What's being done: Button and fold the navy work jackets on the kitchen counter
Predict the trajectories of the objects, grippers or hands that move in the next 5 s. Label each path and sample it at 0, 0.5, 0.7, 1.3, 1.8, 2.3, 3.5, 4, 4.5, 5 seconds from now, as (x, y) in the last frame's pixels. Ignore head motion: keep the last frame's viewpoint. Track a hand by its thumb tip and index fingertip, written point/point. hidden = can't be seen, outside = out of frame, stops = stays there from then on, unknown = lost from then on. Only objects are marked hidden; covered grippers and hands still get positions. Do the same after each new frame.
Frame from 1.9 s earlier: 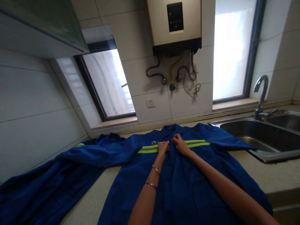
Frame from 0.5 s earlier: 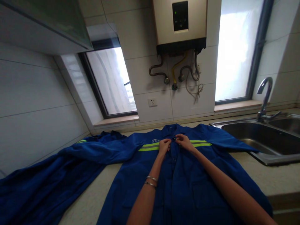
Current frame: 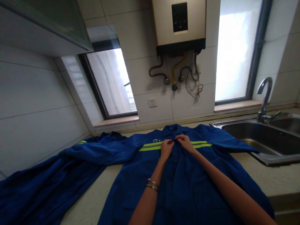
left hand: (173, 143)/(173, 141) (172, 142)/(173, 140) (171, 141)/(172, 140) (173, 141)/(175, 140) (172, 141)/(175, 141) (173, 140)/(175, 140) (171, 140)/(172, 140) (177, 154)/(175, 157) (171, 155)/(170, 156) unknown
right hand: (178, 140)/(175, 140) (176, 142)/(174, 141) (175, 142)/(173, 142) (176, 141)/(173, 142) (176, 140)/(174, 141) (177, 139)/(175, 139) (178, 140)/(177, 141) (178, 137)/(179, 136) (176, 157)/(172, 155) (176, 157)/(174, 157)

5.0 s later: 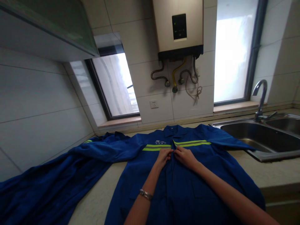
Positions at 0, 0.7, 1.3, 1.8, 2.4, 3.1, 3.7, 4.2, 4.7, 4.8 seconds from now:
navy work jacket with yellow reflective stripes: (175, 167) (175, 167) (176, 167) (177, 173) (178, 176) (178, 177) (176, 177) (177, 179) (185, 182) (185, 182)
right hand: (176, 154)/(175, 154) (177, 153)/(175, 154) (178, 151)/(180, 148) (181, 151)/(181, 150) (183, 176)/(181, 176) (179, 172)/(179, 174) (178, 173)/(179, 170) (182, 176)/(178, 167) (194, 141)/(194, 138) (193, 143)/(192, 141)

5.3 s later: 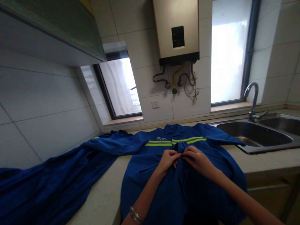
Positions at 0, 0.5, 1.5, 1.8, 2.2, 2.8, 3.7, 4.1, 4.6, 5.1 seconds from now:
left hand: (182, 154)/(179, 160) (182, 152)/(180, 160) (189, 160)/(186, 158) (189, 181)/(190, 164) (180, 167)/(183, 165) (179, 168)/(186, 167) (184, 169)/(186, 164) (184, 165)/(187, 161) (181, 168)/(184, 163) (182, 163)/(184, 163)
right hand: (185, 158)/(181, 158) (185, 159)/(182, 160) (188, 154)/(189, 150) (196, 144)/(199, 138) (187, 165)/(186, 157) (190, 169)/(188, 166) (195, 170)/(186, 164) (196, 168)/(184, 161) (188, 165)/(187, 162) (193, 162)/(188, 159)

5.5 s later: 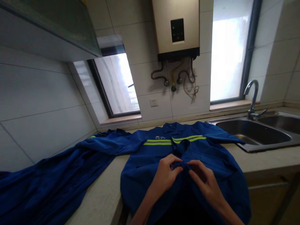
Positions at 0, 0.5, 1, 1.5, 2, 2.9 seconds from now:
left hand: (182, 169)/(184, 163) (183, 168)/(184, 167) (185, 166)/(185, 166) (183, 164)/(183, 160) (185, 166)/(187, 167) (182, 161)/(184, 167)
right hand: (190, 171)/(187, 166) (192, 171)/(186, 163) (192, 168)/(188, 164) (191, 167)/(187, 162) (191, 167)/(188, 167) (187, 163)/(186, 165)

